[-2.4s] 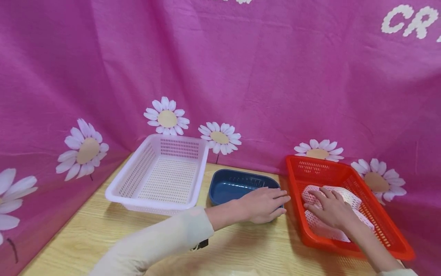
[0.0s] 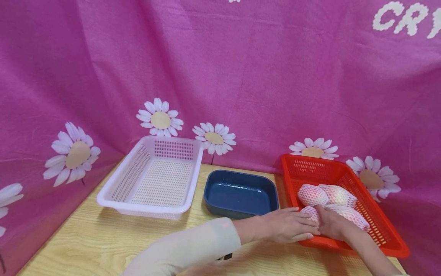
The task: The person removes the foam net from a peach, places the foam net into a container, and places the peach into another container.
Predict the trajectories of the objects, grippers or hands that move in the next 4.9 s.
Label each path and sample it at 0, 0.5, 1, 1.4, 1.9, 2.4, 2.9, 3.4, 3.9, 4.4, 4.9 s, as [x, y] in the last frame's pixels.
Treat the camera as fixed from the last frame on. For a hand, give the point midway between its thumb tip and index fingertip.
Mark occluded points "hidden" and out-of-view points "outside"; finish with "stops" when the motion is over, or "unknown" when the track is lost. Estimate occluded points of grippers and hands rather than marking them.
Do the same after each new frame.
peach: hidden hidden hidden [312, 205] [312, 197] [308, 192] [299, 188] [286, 188] [274, 190] [260, 198] [251, 212]
white foam net: hidden hidden hidden [310, 204] [311, 196] [307, 191] [297, 188] [285, 187] [272, 189] [259, 197] [249, 211]
left hand: [313, 233] [313, 233] [313, 234] [313, 234] [313, 234] [306, 225] [291, 212] [273, 206] [253, 200] [241, 203] [235, 213]

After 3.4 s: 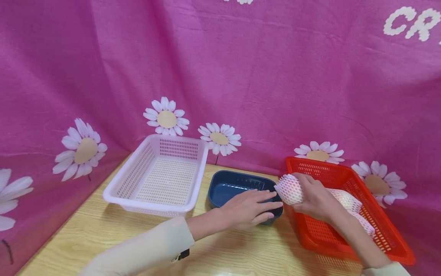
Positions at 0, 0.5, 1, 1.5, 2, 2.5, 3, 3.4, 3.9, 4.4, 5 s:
peach: [291, 190] [279, 192] [265, 199] [255, 213] [249, 224] [244, 234] [242, 239] [242, 238] [247, 239] stops
white foam net: [290, 189] [277, 191] [264, 199] [254, 212] [247, 224] [242, 234] [240, 239] [241, 238] [248, 240] stops
left hand: [277, 208] [258, 201] [246, 204] [239, 214] [234, 223] [231, 229] [229, 233] [228, 232] [222, 231] [215, 231] [205, 229]
right hand: [290, 189] [278, 190] [264, 198] [254, 211] [248, 222] [243, 232] [240, 236] [241, 236] [252, 234] [264, 238] [276, 249]

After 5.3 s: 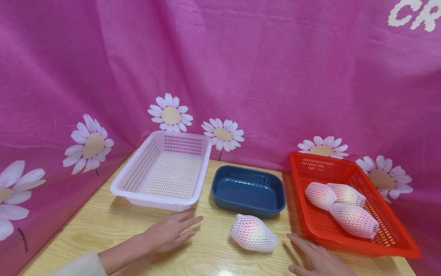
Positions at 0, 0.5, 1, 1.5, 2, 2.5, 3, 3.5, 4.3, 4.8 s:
peach: [252, 232] [252, 232] [252, 232] [252, 232] [252, 232] [248, 233] [249, 225] [253, 200] [257, 185] [258, 185]
white foam net: [253, 234] [253, 234] [253, 234] [253, 234] [253, 234] [247, 233] [247, 225] [252, 201] [255, 185] [257, 185]
left hand: [202, 221] [201, 222] [210, 222] [226, 220] [239, 222] [241, 224] [243, 217] [245, 195] [243, 178] [250, 183]
right hand: [286, 249] [291, 251] [275, 242] [259, 230] [251, 227] [245, 228] [247, 221] [253, 197] [257, 183] [257, 183]

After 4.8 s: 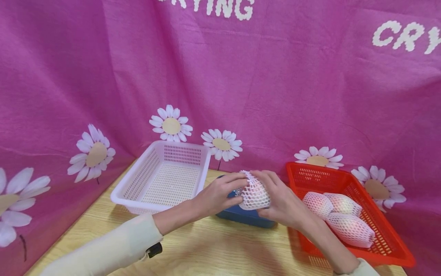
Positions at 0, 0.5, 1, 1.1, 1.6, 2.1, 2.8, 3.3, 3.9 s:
peach: [256, 192] [254, 193] [249, 193] [248, 193] [243, 191] [236, 188] [219, 183] [206, 181] [198, 181]
white foam net: [254, 192] [252, 193] [251, 194] [250, 194] [247, 192] [245, 188] [247, 186] [245, 189] [242, 194]
left hand: [248, 190] [250, 190] [248, 190] [247, 191] [243, 189] [239, 187] [224, 185] [212, 182] [203, 182]

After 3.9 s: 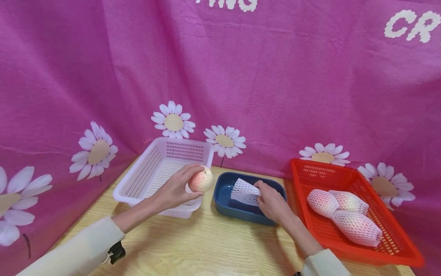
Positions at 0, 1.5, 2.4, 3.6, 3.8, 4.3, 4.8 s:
peach: [201, 179] [187, 183] [187, 189] [182, 194] stops
white foam net: [245, 192] [236, 197] stops
left hand: [206, 181] [193, 183] [194, 189] [190, 193] stops
right hand: [256, 190] [248, 193] [248, 196] [248, 194] [248, 193] [248, 189] [247, 188]

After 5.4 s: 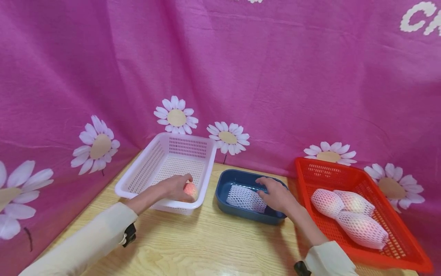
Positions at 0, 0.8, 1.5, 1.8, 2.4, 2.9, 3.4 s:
left hand: [197, 189] [217, 170] [256, 185] [265, 192] [292, 209] [311, 225] [324, 231]
right hand: [258, 185] [279, 178] [302, 186] [309, 188] [320, 194] stops

